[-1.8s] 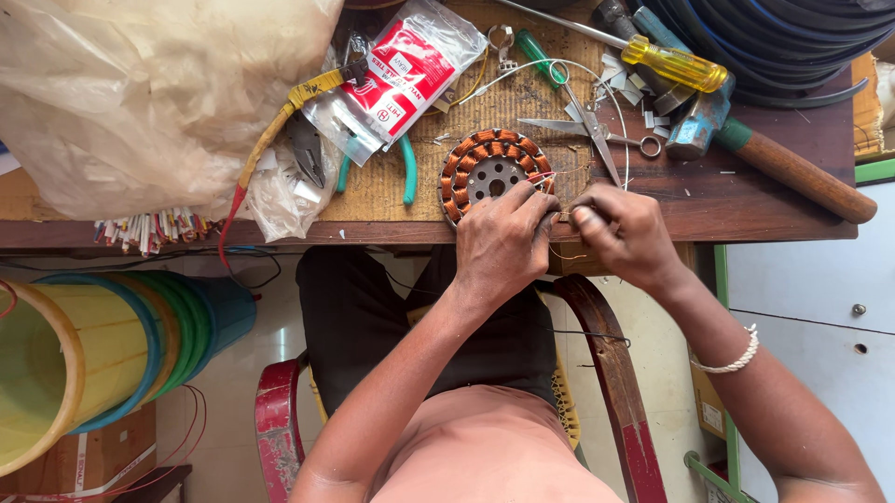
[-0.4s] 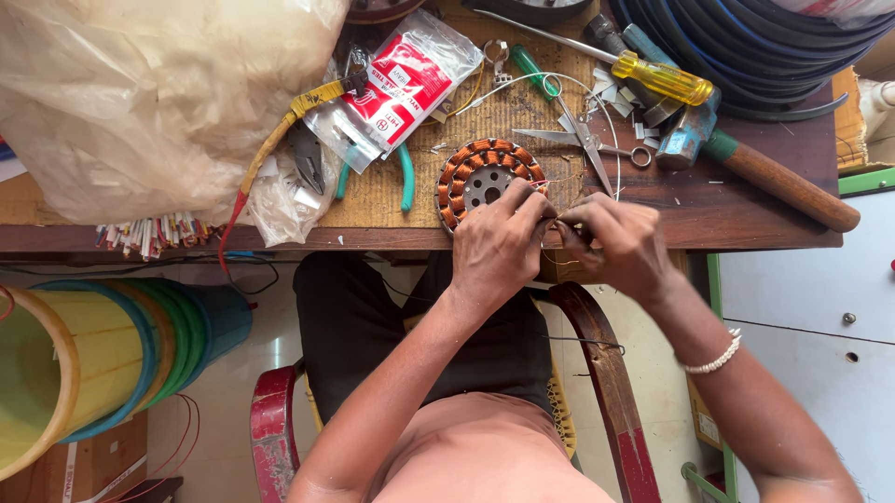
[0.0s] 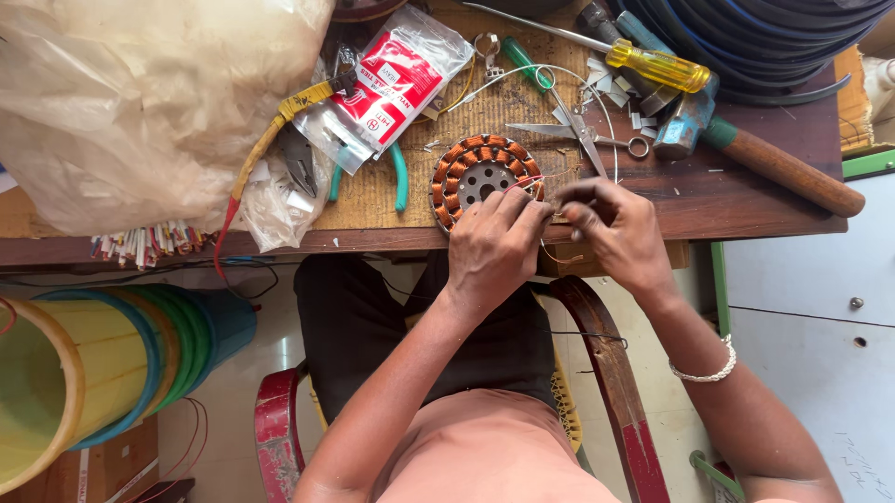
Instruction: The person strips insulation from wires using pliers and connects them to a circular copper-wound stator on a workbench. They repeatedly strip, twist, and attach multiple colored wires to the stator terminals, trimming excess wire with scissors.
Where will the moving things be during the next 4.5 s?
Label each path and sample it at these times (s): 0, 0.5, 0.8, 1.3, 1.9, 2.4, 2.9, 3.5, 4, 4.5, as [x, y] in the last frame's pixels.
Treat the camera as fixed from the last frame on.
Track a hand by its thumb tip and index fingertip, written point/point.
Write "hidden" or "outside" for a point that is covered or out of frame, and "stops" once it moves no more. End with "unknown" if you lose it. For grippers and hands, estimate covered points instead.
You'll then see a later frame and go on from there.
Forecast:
blue lead wire: hidden hidden hidden hidden hidden hidden hidden hidden [462, 284] [507, 287]
yellow lead wire: [551, 212] [550, 213] [563, 209] [561, 209] [556, 200] [568, 198] [536, 187] stops
left hand: [537, 220]/[540, 208] [538, 229]/[538, 216] [541, 218]/[548, 205] [533, 213]/[537, 203] [536, 209]/[535, 200] [542, 206]/[549, 190] [499, 265]/[514, 194] [524, 253]/[515, 189] [479, 283]/[470, 270] [485, 286]/[489, 279]
right hand: [565, 214]/[566, 206] [570, 227]/[561, 213] [566, 206]/[556, 217] [576, 216]/[566, 186] [562, 206]/[555, 196] [572, 200]/[556, 230] [527, 278]/[519, 264] [488, 272]/[498, 230] [489, 275]/[486, 247] [552, 300]/[554, 286]

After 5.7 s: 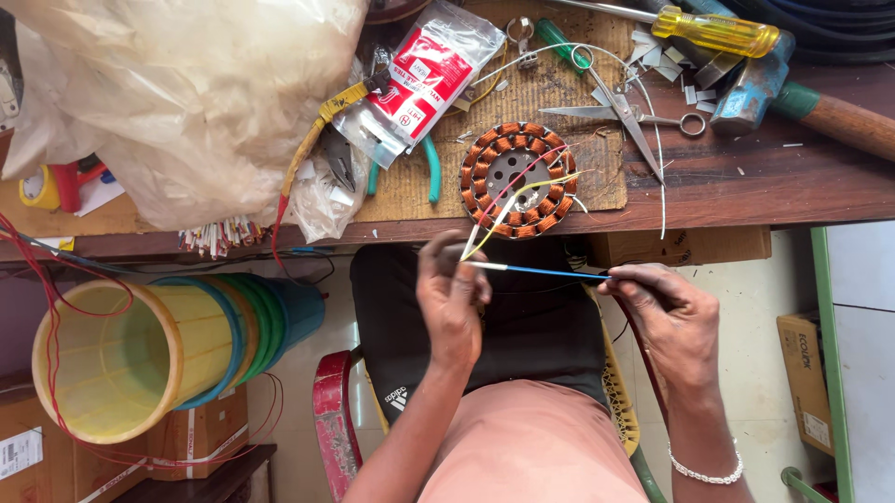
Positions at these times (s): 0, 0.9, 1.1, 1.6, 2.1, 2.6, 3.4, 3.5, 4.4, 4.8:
blue lead wire: [543, 271] [574, 230] [582, 220] hidden hidden hidden hidden hidden hidden hidden
left hand: [470, 268]/[460, 245] [503, 234]/[496, 214] [568, 224]/[567, 209] [565, 203]/[566, 185] [567, 209]/[585, 194] [587, 213]/[593, 200] [586, 212]/[584, 204] [583, 211]/[581, 200] [569, 216]/[570, 204] [570, 219]/[567, 209]
right hand: [620, 285]/[617, 268] [600, 235]/[598, 217] [607, 226]/[606, 204] [590, 238]/[599, 216] [620, 226]/[625, 210] [617, 203]/[626, 186] [596, 185]/[601, 177] [597, 201]/[606, 192] [587, 218]/[593, 208] [591, 218]/[599, 205]

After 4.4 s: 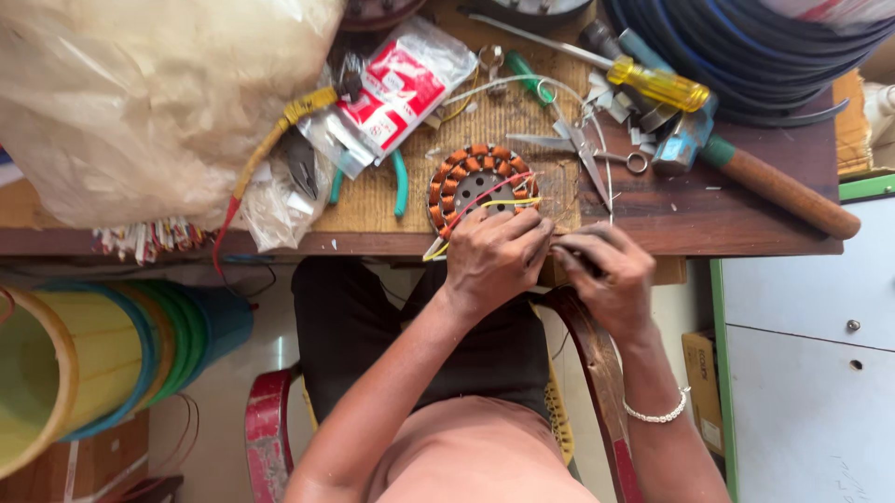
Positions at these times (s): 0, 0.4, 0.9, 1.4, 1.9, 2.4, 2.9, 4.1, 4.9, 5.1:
left hand: [546, 234]/[547, 223] [547, 237]/[545, 227] [556, 237]/[558, 223] [556, 233]/[559, 218] [556, 229]/[560, 213] [553, 230]/[557, 214] [555, 231]/[557, 216] [566, 222]/[552, 224] stops
right hand: [560, 237]/[566, 228] [564, 238]/[572, 226] [572, 209]/[579, 199] [567, 220]/[574, 212] [563, 205]/[572, 195] [560, 230]/[567, 218] [568, 240]/[575, 227] [584, 233]/[589, 205] [592, 229]/[586, 210] [600, 216]/[593, 193]

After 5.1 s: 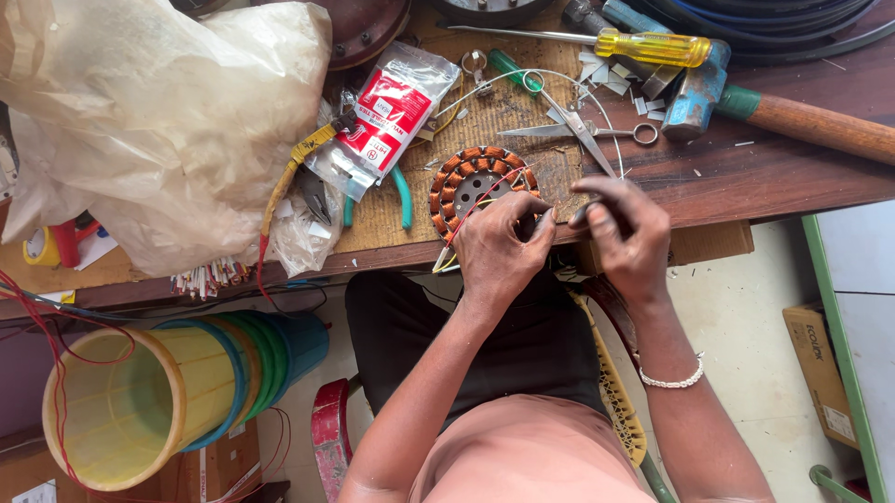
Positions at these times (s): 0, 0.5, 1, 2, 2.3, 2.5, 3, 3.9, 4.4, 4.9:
left hand: [552, 211]/[541, 214] [552, 217]/[548, 210] [552, 219]/[546, 209] [546, 220]/[548, 205] [543, 228]/[551, 206] stops
right hand: [588, 204]/[578, 182] [579, 201]/[581, 195] [566, 214]/[569, 200] [571, 216]/[569, 207] [580, 219]/[576, 220] [578, 221]/[585, 210] [572, 218]/[577, 212] [583, 218]/[586, 215] [575, 221]/[583, 203] [573, 231]/[584, 203]

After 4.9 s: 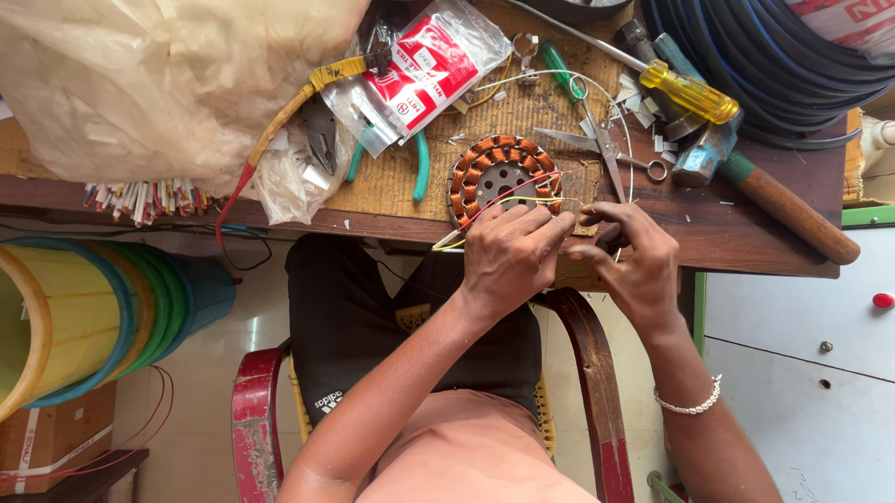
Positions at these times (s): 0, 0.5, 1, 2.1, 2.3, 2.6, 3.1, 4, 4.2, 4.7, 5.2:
steel scissors: [604, 145] [604, 145] [604, 145] [604, 145] [604, 145] [599, 154] [602, 157] [550, 319] [563, 323] [595, 314] [576, 265]
left hand: [555, 234]/[571, 214] [556, 234]/[567, 218] [554, 234]/[564, 218] [564, 233]/[560, 221] [564, 233]/[559, 223] [562, 230]/[556, 221] [562, 244]/[563, 222] [568, 330]/[572, 302] [567, 323]/[566, 295] [596, 257]/[594, 228] [573, 232]/[583, 213]
right hand: [574, 241]/[589, 216] [583, 228]/[579, 246] [580, 231]/[585, 224] [641, 226]/[611, 210] [640, 227]/[612, 215] [631, 226]/[612, 219] [618, 166]/[613, 115] [553, 348]/[561, 329] [550, 352]/[558, 338] [545, 371]/[544, 339] [539, 332]/[549, 283]

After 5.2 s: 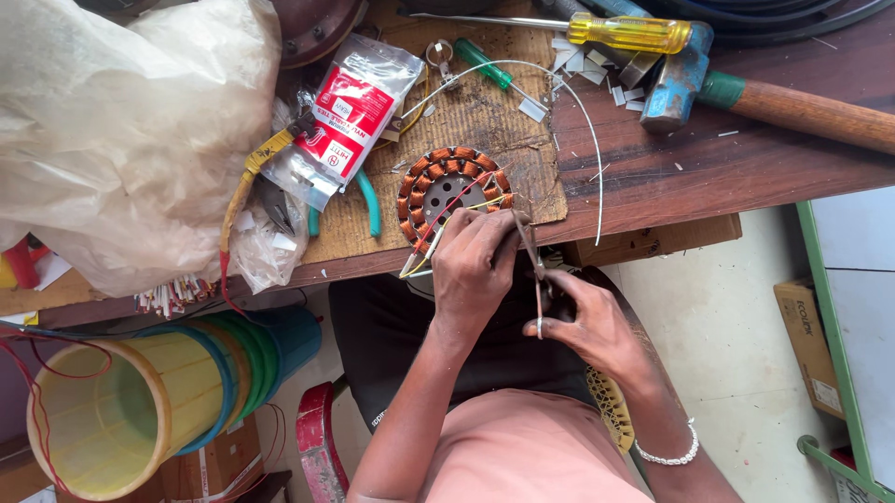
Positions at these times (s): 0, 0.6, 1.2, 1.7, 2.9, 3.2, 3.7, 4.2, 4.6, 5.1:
steel scissors: [536, 263] [546, 254] [582, 255] [560, 237] [541, 224] [580, 227] [591, 223] [553, 190] [524, 188] [534, 179]
yellow lead wire: [478, 205] [478, 205] [506, 198] [502, 187] [505, 207] [494, 192] [478, 182] [451, 165] stops
red lead wire: [457, 196] [457, 196] [457, 196] [457, 196] [457, 196] [457, 196] [494, 187] [477, 189] [474, 187] [469, 186]
left hand: [521, 231]/[520, 213] [528, 237]/[528, 221] [519, 216]/[511, 191] [513, 200]/[507, 186] [519, 212]/[519, 200] [514, 202]/[507, 180] [503, 176]/[497, 166] [497, 179]/[496, 168] [490, 185]/[494, 170] [496, 181]/[490, 165]
right hand: [526, 331]/[539, 275] [534, 326]/[550, 274] [573, 322]/[578, 283] [558, 315]/[574, 268] [552, 298]/[557, 258] [567, 302]/[570, 264] [588, 296]/[582, 248] [569, 270]/[579, 209] [546, 267]/[567, 210] [560, 252]/[586, 217]

